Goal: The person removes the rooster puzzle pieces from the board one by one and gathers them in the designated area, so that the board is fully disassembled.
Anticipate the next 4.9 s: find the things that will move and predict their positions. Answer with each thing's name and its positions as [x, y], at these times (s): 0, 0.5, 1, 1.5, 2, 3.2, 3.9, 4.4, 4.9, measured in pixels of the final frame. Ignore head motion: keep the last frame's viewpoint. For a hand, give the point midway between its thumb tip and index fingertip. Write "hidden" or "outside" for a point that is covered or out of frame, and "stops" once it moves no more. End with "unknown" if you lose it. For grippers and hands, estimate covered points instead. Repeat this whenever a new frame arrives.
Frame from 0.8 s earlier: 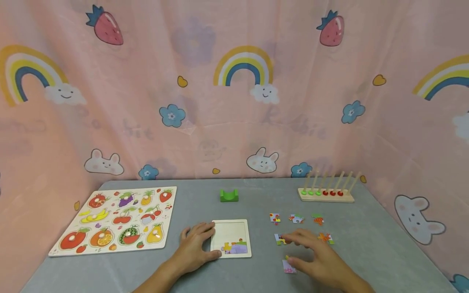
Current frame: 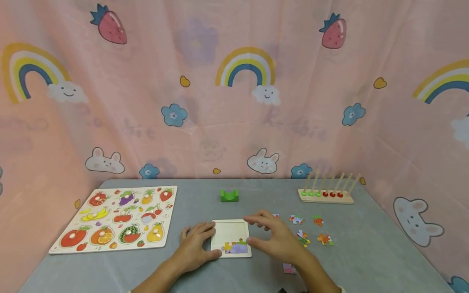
yellow and purple jigsaw piece: [229, 247] [229, 247] [229, 247] [230, 248] [231, 247] [239, 242] [263, 239] [284, 239] [301, 244]
right hand: [250, 227] [235, 232] [237, 239] [238, 248] [242, 244] [246, 241] [270, 239] [292, 239] [308, 242]

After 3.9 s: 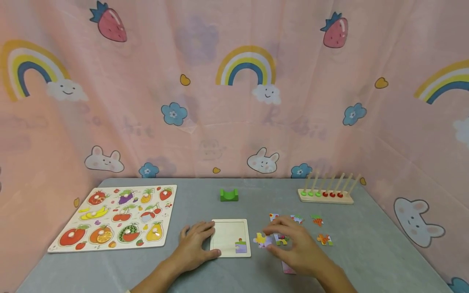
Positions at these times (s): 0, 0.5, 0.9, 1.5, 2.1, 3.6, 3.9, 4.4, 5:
yellow and purple jigsaw piece: [262, 239] [284, 240] [300, 244] [312, 251] [312, 259] [310, 264] stops
right hand: [269, 239] [292, 240] [307, 243] [318, 249] [317, 256] [316, 248] [309, 239] [290, 234] [259, 231]

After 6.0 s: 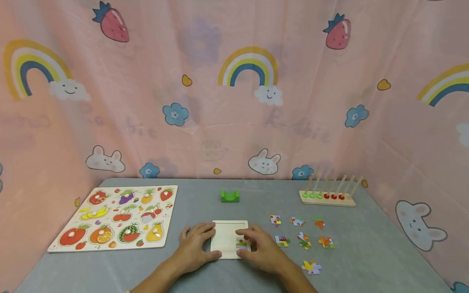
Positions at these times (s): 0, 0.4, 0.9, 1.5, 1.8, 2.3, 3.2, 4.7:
green and purple corner jigsaw piece: [241, 246] [241, 247] [241, 248] [241, 248] [244, 246] [259, 243] [300, 246] [335, 262]
right hand: [243, 241] [244, 242] [245, 246] [246, 244] [250, 242] [264, 240] [303, 242] [336, 258]

